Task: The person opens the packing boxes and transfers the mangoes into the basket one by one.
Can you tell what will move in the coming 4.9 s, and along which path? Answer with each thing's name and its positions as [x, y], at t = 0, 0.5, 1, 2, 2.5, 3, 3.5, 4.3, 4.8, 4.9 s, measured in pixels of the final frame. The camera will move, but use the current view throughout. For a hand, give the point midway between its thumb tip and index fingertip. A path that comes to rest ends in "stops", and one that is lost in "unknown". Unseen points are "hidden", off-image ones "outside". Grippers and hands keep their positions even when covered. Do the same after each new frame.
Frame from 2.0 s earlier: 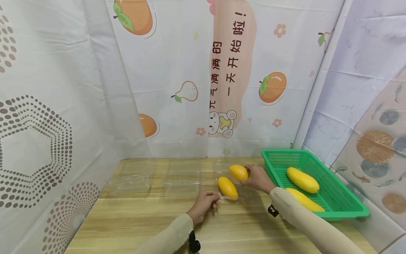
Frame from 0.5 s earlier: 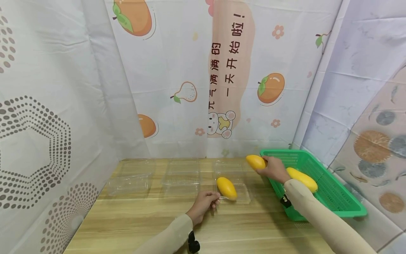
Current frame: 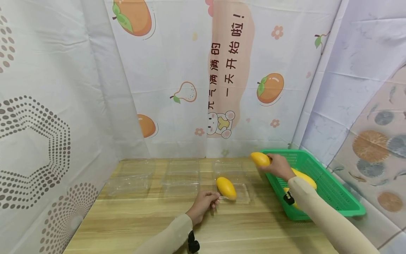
small yellow mango: [261, 159] [270, 158] [278, 158] [280, 167] [280, 171] [281, 175] stops
right hand: [262, 164] [271, 163] [278, 164] [283, 174] [282, 178] [280, 181] [282, 181] [274, 167] [262, 164] [258, 165]

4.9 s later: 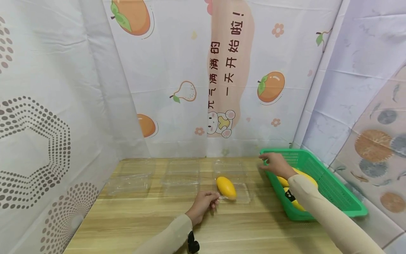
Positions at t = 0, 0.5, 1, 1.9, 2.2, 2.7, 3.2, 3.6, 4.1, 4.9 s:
small yellow mango: [226, 188] [226, 188] [226, 188] [226, 187] [226, 187] [227, 186] [228, 186] [227, 185] [228, 182] [235, 173]
right hand: [259, 164] [244, 172] [234, 180] [225, 190] [223, 189] [227, 187] [229, 191] [228, 191] [230, 189] [237, 180]

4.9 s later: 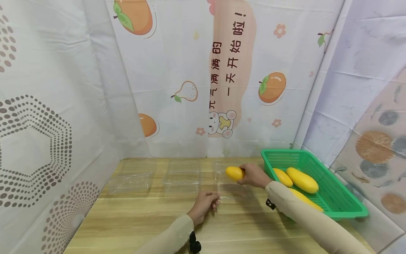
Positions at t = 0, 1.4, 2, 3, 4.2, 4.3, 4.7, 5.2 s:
small yellow mango: [235, 174] [254, 161] [261, 159] [284, 161] [303, 167] [305, 167] [310, 169] [317, 174]
right hand: [237, 180] [255, 167] [262, 165] [284, 168] [308, 175] [310, 175] [315, 174] [321, 179]

